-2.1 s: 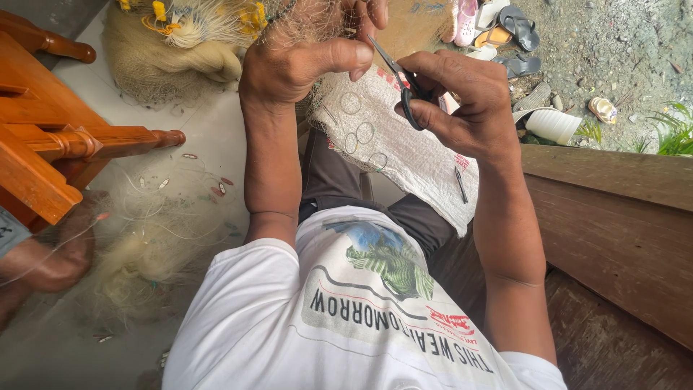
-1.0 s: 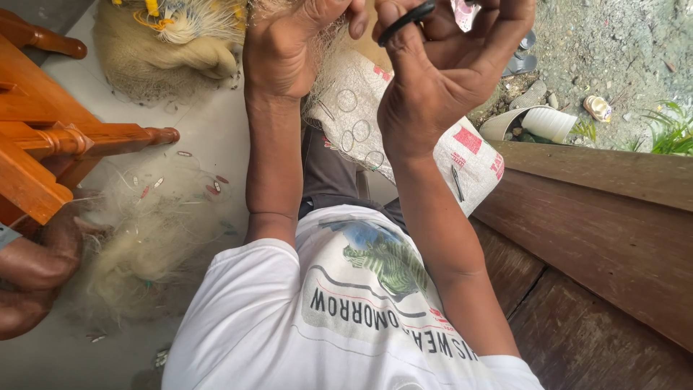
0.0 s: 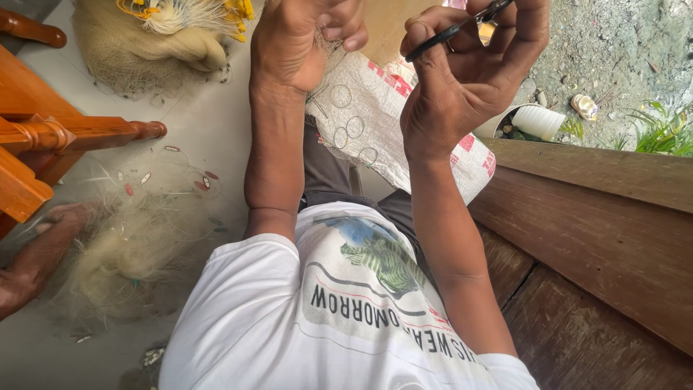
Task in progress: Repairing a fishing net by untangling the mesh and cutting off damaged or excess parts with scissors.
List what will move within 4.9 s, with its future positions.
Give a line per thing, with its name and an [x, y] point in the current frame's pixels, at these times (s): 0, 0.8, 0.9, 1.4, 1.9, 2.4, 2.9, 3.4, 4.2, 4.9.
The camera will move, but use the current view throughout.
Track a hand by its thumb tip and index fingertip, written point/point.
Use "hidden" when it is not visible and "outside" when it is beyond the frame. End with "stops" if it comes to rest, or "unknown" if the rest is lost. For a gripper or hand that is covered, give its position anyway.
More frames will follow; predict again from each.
small black-handled scissors: [466, 24] [468, 28] [468, 29] [469, 30] [421, 115] [409, 80] [403, 73] [401, 75] [447, 165] [422, 152]
fine golden mesh fishing net: [328, 43] [324, 44] [324, 46] [317, 24] [295, 25] [281, 20] [270, 21] [276, 26] [250, 20] outside
left hand: outside/[312, 12] outside/[307, 12] outside/[308, 16] [383, 5]/[339, 15] [364, 3]/outside outside [352, 3]/[374, 33] [359, 14]/[375, 49] outside outside/[267, 13]
right hand: [427, 24]/outside [416, 22]/outside [417, 24]/outside [417, 30]/outside [428, 134]/[417, 73] [421, 107]/[395, 53] [418, 96]/[389, 43] [414, 95]/[388, 48] [441, 177]/[430, 142] [416, 158]/[424, 152]

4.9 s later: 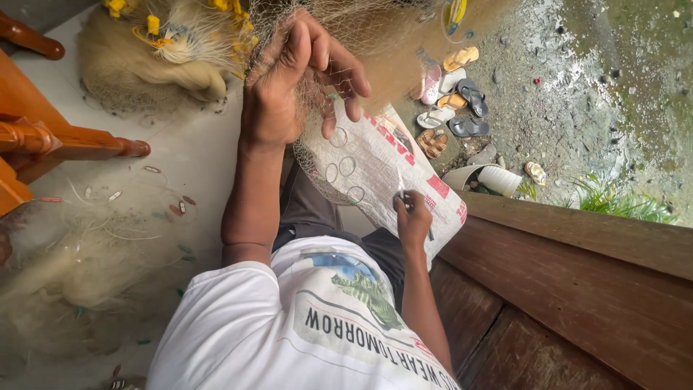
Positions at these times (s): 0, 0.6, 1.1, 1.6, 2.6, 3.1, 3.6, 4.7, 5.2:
small black-handled scissors: [403, 195] [357, 204] [371, 202] [388, 199] stops
fine golden mesh fishing net: [330, 49] [288, 79] [398, 44] [366, 62] [342, 61] [342, 58] [337, 48] [366, 52] [401, 36]
left hand: [304, 28]/[317, 61] [176, 71]/[219, 100] [335, 37]/[376, 48] [314, 38]/[357, 68] [349, 72]/[354, 59] [332, 69]/[335, 59] [350, 47]/[339, 44] [340, 42]/[338, 52] [368, 61]/[368, 53]
right hand: [397, 201]/[404, 196] [362, 208]/[366, 202] [405, 179]/[396, 173] [442, 37]/[420, 42] [393, 70]/[383, 60] [370, 72]/[370, 71] [371, 64]/[368, 64] [433, 106]/[458, 97] [557, 46]/[575, 64]

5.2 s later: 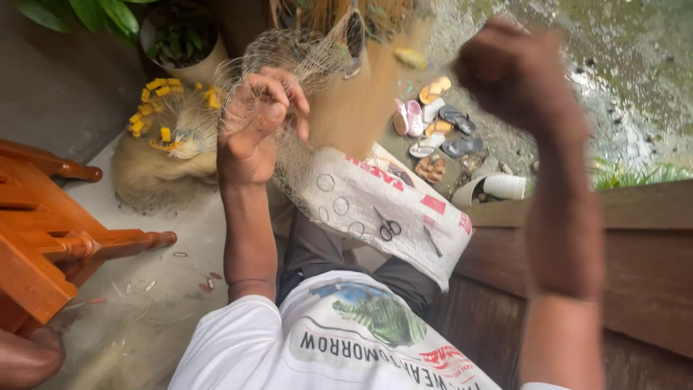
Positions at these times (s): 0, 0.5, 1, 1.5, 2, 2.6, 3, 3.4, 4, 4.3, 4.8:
fine golden mesh fishing net: [303, 92] [318, 107] [284, 104] [283, 107] [300, 103] [313, 104] [301, 109] [289, 113] [262, 132] [264, 132] [276, 130]
left hand: [284, 114]/[285, 109] [312, 117]/[311, 117] [283, 121]/[287, 123] [294, 129]/[293, 127] [299, 129]/[297, 124] [313, 124]/[312, 123] [300, 130]/[300, 126] [268, 127]/[276, 124] [240, 128]/[246, 124] [252, 133]/[257, 129] [256, 134]/[261, 131]
right hand: [447, 65]/[466, 73] [512, 38]/[505, 32] [447, 77]/[427, 36] [319, 132]/[323, 119] [377, 70]/[387, 78] [391, 96]/[366, 91] [389, 103]/[380, 106] [372, 106]/[368, 112] [360, 132]/[353, 138] [363, 135]/[357, 143] [393, 172]/[391, 164]

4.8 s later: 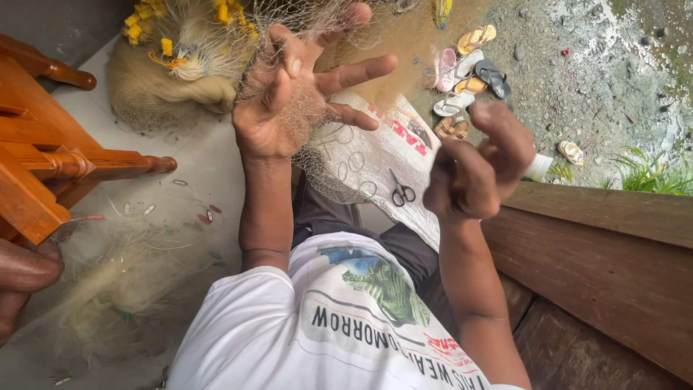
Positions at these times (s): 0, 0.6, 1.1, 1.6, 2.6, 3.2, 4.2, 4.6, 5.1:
small black-handled scissors: [401, 191] [398, 190] [397, 190] [494, 163] [449, 45] [448, 44] [446, 58] [439, 55] [428, 56]
fine golden mesh fishing net: [314, 76] [329, 96] [321, 83] [330, 78] [312, 81] [310, 83] [313, 86] [311, 83] [304, 86]
left hand: [287, 78]/[294, 75] [290, 64]/[302, 64] [287, 63]/[295, 63] [295, 59]/[302, 51] [282, 34]/[299, 44] [281, 31]/[309, 32] [279, 38]/[293, 47] [275, 39]/[288, 44] [272, 38]/[290, 50]
right hand: [450, 153]/[449, 142] [399, 207]/[404, 196] [400, 199]/[407, 190] [483, 169]/[506, 149] [475, 34]/[461, 9] [483, 24]/[461, 8] [505, 49]/[467, 19] [482, 45]/[460, 20] [477, 45]/[450, 20]

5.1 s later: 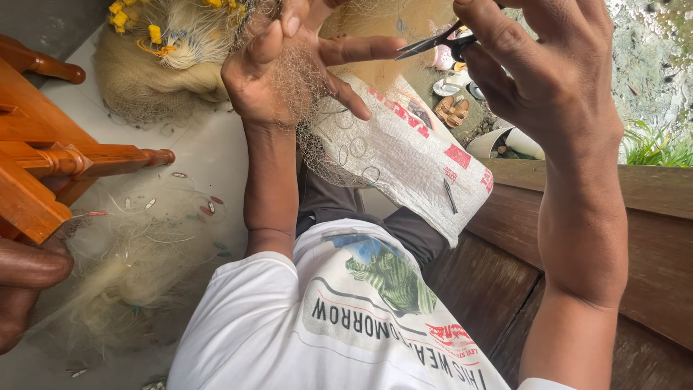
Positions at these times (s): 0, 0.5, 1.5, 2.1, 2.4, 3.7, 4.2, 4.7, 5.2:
small black-handled scissors: [442, 40] [436, 44] [404, 177] [399, 189] stops
fine golden mesh fishing net: [309, 76] [305, 77] [307, 46] [338, 54] [350, 45] [359, 36] [361, 41] [343, 27] [315, 34]
left hand: [274, 26]/[293, 38] [274, 26]/[293, 38] [314, 30]/[333, 56] [352, 51]/[360, 72] [349, 47]/[378, 65] [364, 27]/[380, 49] [377, 35]/[388, 87] [346, 6]/outside [332, 36]/[345, 27]
right hand: [492, 25]/[464, 0] [469, 35]/[458, 16] [406, 184]/[411, 178] [453, 77]/[393, 72] [504, 20]/[478, 29] [492, 68]/[468, 81] [493, 77]/[470, 85] [484, 81]/[466, 89] [466, 74]/[449, 81]

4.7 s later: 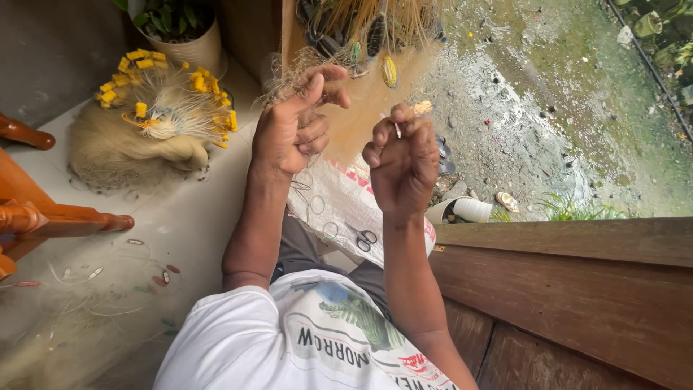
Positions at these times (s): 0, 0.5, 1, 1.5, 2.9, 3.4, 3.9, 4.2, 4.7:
fine golden mesh fishing net: [319, 92] [297, 99] [303, 108] [282, 91] [333, 126] [304, 91] [307, 116] [317, 109] [314, 97]
left hand: [322, 79]/[342, 77] [310, 100]/[320, 97] [316, 110]/[305, 121] [284, 95]/[282, 80] [338, 91]/[377, 142] [310, 58]/[342, 57] [278, 77]/[316, 122] [323, 107]/[331, 127] [323, 112]/[340, 58]
right hand: [418, 131]/[407, 136] [407, 131]/[396, 135] [384, 136]/[389, 141] [363, 127]/[362, 113] [373, 101]/[367, 105] [389, 110]/[387, 113] [349, 102]/[348, 101] [366, 104]/[362, 108] [373, 104]/[367, 101]

